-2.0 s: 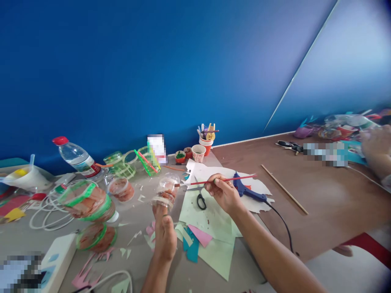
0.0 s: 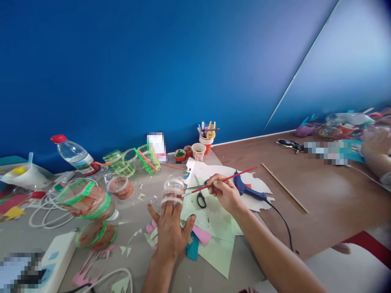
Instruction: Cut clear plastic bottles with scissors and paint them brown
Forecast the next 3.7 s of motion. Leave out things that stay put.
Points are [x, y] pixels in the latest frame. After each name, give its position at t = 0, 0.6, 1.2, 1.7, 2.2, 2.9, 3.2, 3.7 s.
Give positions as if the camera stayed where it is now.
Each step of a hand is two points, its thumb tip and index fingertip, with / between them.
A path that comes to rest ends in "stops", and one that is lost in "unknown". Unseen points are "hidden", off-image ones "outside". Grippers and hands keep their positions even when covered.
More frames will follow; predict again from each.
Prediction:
clear plastic bottle section with tape bands: [173, 192] [175, 192] [171, 193] [183, 198] [188, 198] [172, 191] [167, 190] hidden
long red paintbrush: [219, 181] [220, 179] [227, 178] [218, 186] [218, 187] [225, 184] [219, 191] [218, 190]
left hand: [190, 214]/[182, 202] [192, 214]/[183, 203] [177, 216]/[175, 199] unknown
right hand: [213, 182]/[210, 185] [215, 180]/[212, 183] [217, 173]/[210, 171] [207, 182]/[198, 176] [204, 186]/[198, 176] [220, 178]/[209, 178] [208, 188]/[201, 191] [205, 189]/[201, 192]

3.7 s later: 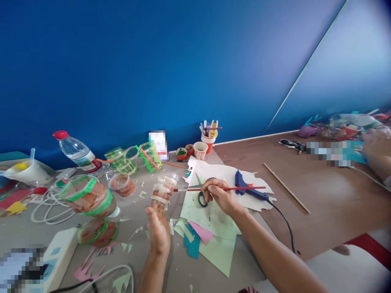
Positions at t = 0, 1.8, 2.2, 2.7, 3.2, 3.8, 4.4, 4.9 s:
long red paintbrush: [220, 189] [221, 186] [221, 186] [221, 188] [225, 195] [223, 193] [222, 192] [228, 185]
right hand: [207, 187]/[203, 190] [210, 184]/[206, 187] [210, 185]/[206, 187] [211, 185]/[206, 185] [205, 192]/[198, 191] [206, 191]/[200, 192] [207, 191]/[201, 191] [214, 182]/[208, 181]

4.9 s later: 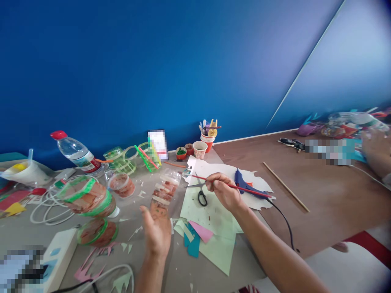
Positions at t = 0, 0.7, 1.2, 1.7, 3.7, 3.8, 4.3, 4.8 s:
clear plastic bottle section with tape bands: [167, 188] [190, 197] [189, 199] [170, 190] hidden [169, 192] [170, 190] [173, 191]
long red paintbrush: [227, 185] [220, 188] [220, 190] [224, 190] [223, 195] [223, 195] [226, 192] [228, 190]
left hand: [139, 204]/[161, 188] [188, 230]/[194, 200] [164, 206]/[187, 192] [146, 203]/[168, 186] unknown
right hand: [213, 182]/[208, 180] [206, 183]/[199, 173] [204, 187]/[198, 174] [212, 188]/[203, 189] [209, 195]/[203, 198] [210, 195]/[204, 198] [211, 194]/[207, 197] [214, 191]/[210, 195]

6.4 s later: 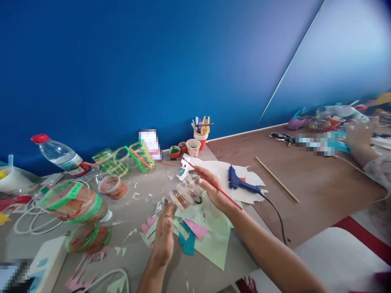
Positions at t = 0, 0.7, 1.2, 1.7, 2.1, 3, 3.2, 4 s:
clear plastic bottle section with tape bands: [186, 193] [163, 188] [162, 188] stops
long red paintbrush: [211, 183] [221, 183] [216, 188] stops
left hand: [168, 216]/[182, 198] [130, 204]/[156, 188] [130, 206]/[156, 188] [125, 206]/[148, 186] [125, 207]/[147, 185] stops
right hand: [198, 180]/[194, 167] [213, 178]/[205, 184] [202, 185]/[196, 190] [203, 182]/[198, 188] [200, 185]/[194, 191] [201, 183]/[197, 189] [202, 184]/[197, 190] [202, 181]/[198, 186]

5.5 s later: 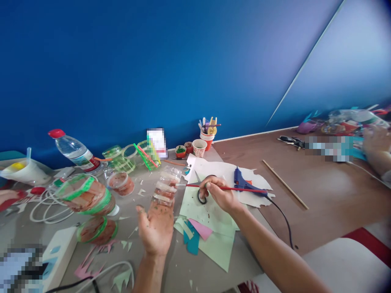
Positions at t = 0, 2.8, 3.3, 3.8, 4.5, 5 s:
clear plastic bottle section with tape bands: [167, 186] hidden [168, 186] [172, 186] stops
long red paintbrush: [222, 188] [217, 191] [219, 190] [222, 188] [224, 184] [229, 182]
right hand: [206, 183]/[201, 188] [206, 187]/[200, 192] [208, 186]/[203, 191] [209, 185]/[205, 191] [212, 181]/[209, 187] [215, 180]/[213, 187]

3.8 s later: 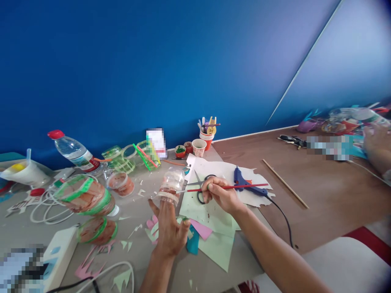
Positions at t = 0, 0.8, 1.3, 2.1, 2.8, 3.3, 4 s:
long red paintbrush: [222, 188] [224, 184] [229, 182] [226, 181] [221, 185] [220, 184] [224, 187]
left hand: [190, 218]/[180, 197] [193, 217]/[184, 195] [193, 211]/[185, 196] [191, 211]/[183, 198] [180, 216]/[176, 194] unknown
right hand: [209, 185]/[205, 191] [211, 181]/[209, 187] [215, 180]/[213, 187] [211, 178]/[210, 184] [211, 180]/[208, 187] stops

